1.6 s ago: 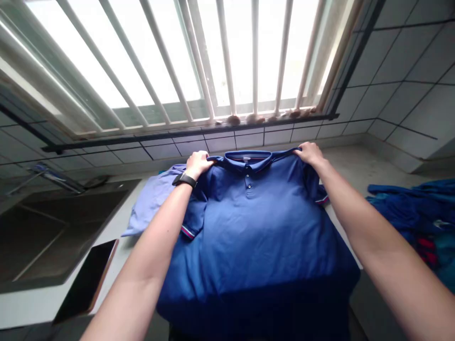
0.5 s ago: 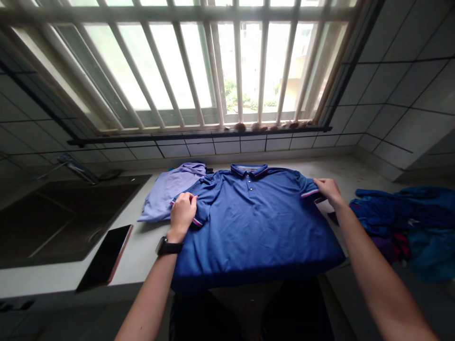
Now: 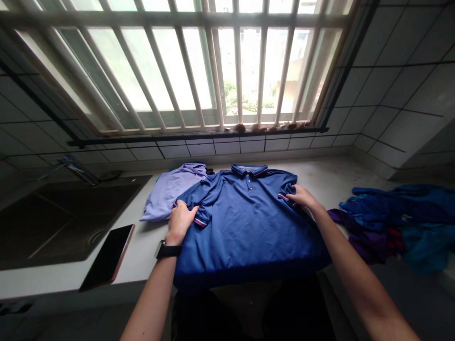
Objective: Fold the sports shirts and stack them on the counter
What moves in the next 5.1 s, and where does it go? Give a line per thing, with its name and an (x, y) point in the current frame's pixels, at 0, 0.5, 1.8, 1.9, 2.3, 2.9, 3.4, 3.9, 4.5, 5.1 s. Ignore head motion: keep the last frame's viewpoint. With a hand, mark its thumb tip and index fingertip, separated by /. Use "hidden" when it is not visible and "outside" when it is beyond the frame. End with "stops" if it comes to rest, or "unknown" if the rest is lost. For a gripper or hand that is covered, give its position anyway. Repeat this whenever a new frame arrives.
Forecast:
navy polo shirt: (252, 223) (251, 222) (258, 224) (258, 224) (259, 226) (260, 226) (259, 216) (258, 197) (258, 202) (263, 234)
left hand: (196, 207)/(187, 206) (218, 228)/(213, 229) (224, 200)/(219, 195) (228, 196)/(222, 192) (222, 180)/(222, 179) (234, 179)/(230, 180) (226, 148)/(226, 146) (219, 113)/(220, 111) (224, 142)/(225, 141) (202, 273)/(221, 267)
right hand: (286, 194)/(287, 190) (293, 210)/(289, 208) (292, 186)/(296, 178) (287, 182)/(292, 177) (288, 175)/(290, 174) (275, 174)/(280, 175) (285, 145)/(285, 144) (298, 110)/(298, 107) (289, 133)/(291, 134) (327, 256)/(320, 252)

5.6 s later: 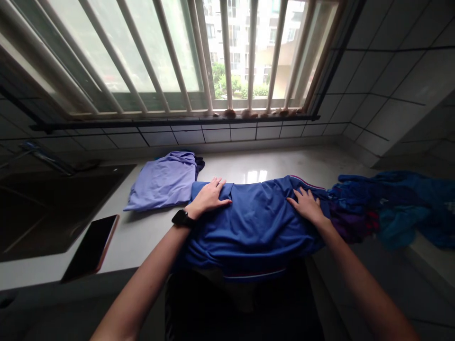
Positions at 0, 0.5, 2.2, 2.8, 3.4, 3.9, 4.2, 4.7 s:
navy polo shirt: (255, 225) (252, 212) (255, 211) (249, 213) (243, 208) (246, 206) (245, 206) (240, 207)
left hand: (229, 200)/(227, 185) (228, 182)/(219, 182) (225, 190)/(219, 186) (226, 187)/(222, 186) (213, 183)/(209, 182) (213, 180)/(210, 182) (218, 188)/(213, 187) (210, 189)/(206, 190)
right hand: (288, 196)/(292, 189) (282, 173)/(280, 169) (307, 224)/(309, 235) (294, 190)/(299, 185) (282, 169)/(284, 161) (301, 225)/(291, 220) (273, 186)/(277, 180) (270, 163)/(277, 159)

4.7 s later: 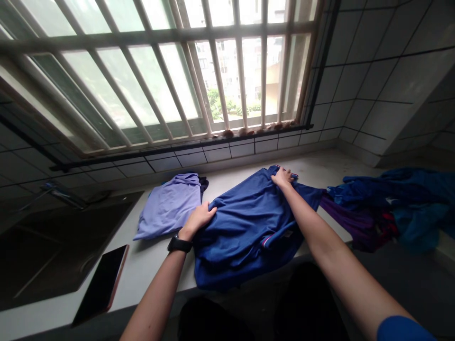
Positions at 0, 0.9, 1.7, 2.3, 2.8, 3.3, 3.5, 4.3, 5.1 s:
navy polo shirt: (249, 224) (244, 221) (247, 227) (245, 230) (253, 243) (252, 194) stops
left hand: (216, 208)/(213, 210) (204, 231)/(199, 225) (207, 279)/(218, 266) (208, 283)/(222, 277) (204, 291)/(199, 271) (209, 167)/(198, 167) (229, 181)/(221, 176) (255, 217)/(258, 205) (225, 208)/(220, 199)
right hand: (273, 175)/(279, 171) (270, 219)/(261, 213) (289, 251)/(279, 252) (285, 251)/(272, 253) (298, 259)/(289, 260) (278, 160)/(280, 166) (274, 171)/(275, 167) (282, 196)/(284, 196) (280, 200)/(286, 191)

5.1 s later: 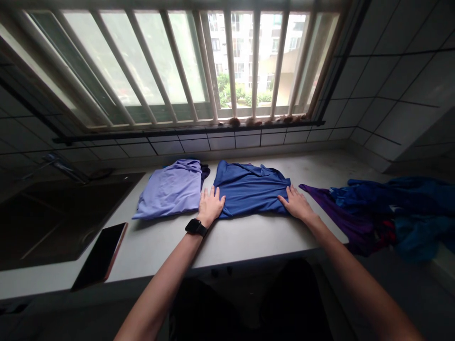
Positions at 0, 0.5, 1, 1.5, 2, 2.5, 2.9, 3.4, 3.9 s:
navy polo shirt: (252, 189) (249, 200) (245, 217) (247, 220) (255, 229) (255, 234) (253, 227) (241, 205) (235, 204)
left hand: (224, 198)/(219, 189) (259, 228)/(271, 224) (244, 273)/(251, 241) (237, 264)/(252, 254) (229, 271)/(241, 261) (227, 271)/(238, 263) (224, 258)/(226, 251) (209, 200)/(198, 200) (218, 201)/(219, 191)
right hand: (280, 197)/(287, 188) (276, 226)/(284, 233) (264, 204)/(264, 191) (274, 212)/(262, 203) (285, 261)/(264, 247) (288, 262)/(264, 248) (278, 249)/(266, 242) (271, 190)/(260, 188) (243, 191)/(238, 183)

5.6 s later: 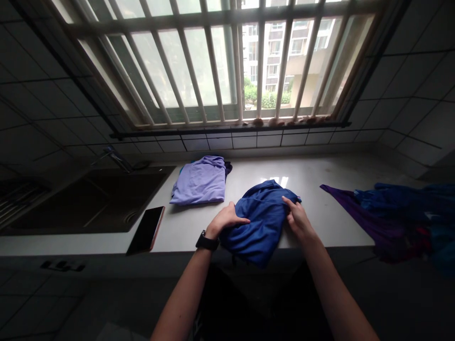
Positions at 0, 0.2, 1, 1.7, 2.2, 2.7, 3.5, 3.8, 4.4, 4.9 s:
navy polo shirt: (262, 222) (255, 218) (203, 174) (204, 175) (197, 181) stops
blue Yantai Marathon T-shirt: (402, 202) (402, 202) (402, 202) (402, 202) (402, 202) (385, 201) (399, 148) (343, 167) (308, 168) (300, 164)
right hand: (282, 198)/(284, 196) (261, 185)/(259, 188) (215, 157)/(219, 150) (207, 187)/(209, 178) (278, 230)/(274, 212) (409, 217)/(416, 203) outside (423, 100)/(418, 109) (368, 83)/(351, 108) (378, 82)/(363, 103)

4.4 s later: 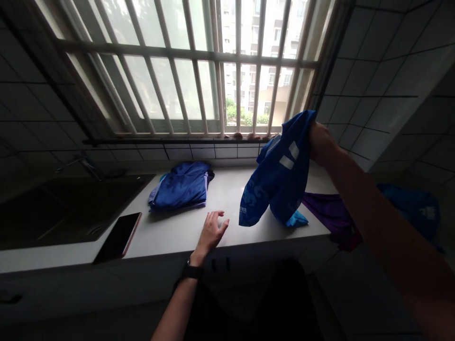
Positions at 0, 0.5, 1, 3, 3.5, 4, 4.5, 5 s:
blue Yantai Marathon T-shirt: (281, 175) (272, 171) (237, 192) (253, 206) (262, 203) (269, 200) (252, 207) (252, 222)
left hand: (227, 221)/(225, 216) (224, 164)/(219, 170) (181, 116)/(173, 118) (195, 178)/(191, 176) unknown
right hand: (301, 111)/(294, 126) (298, 111)/(295, 122) (287, 165)/(286, 161) (293, 185)/(295, 189) unknown

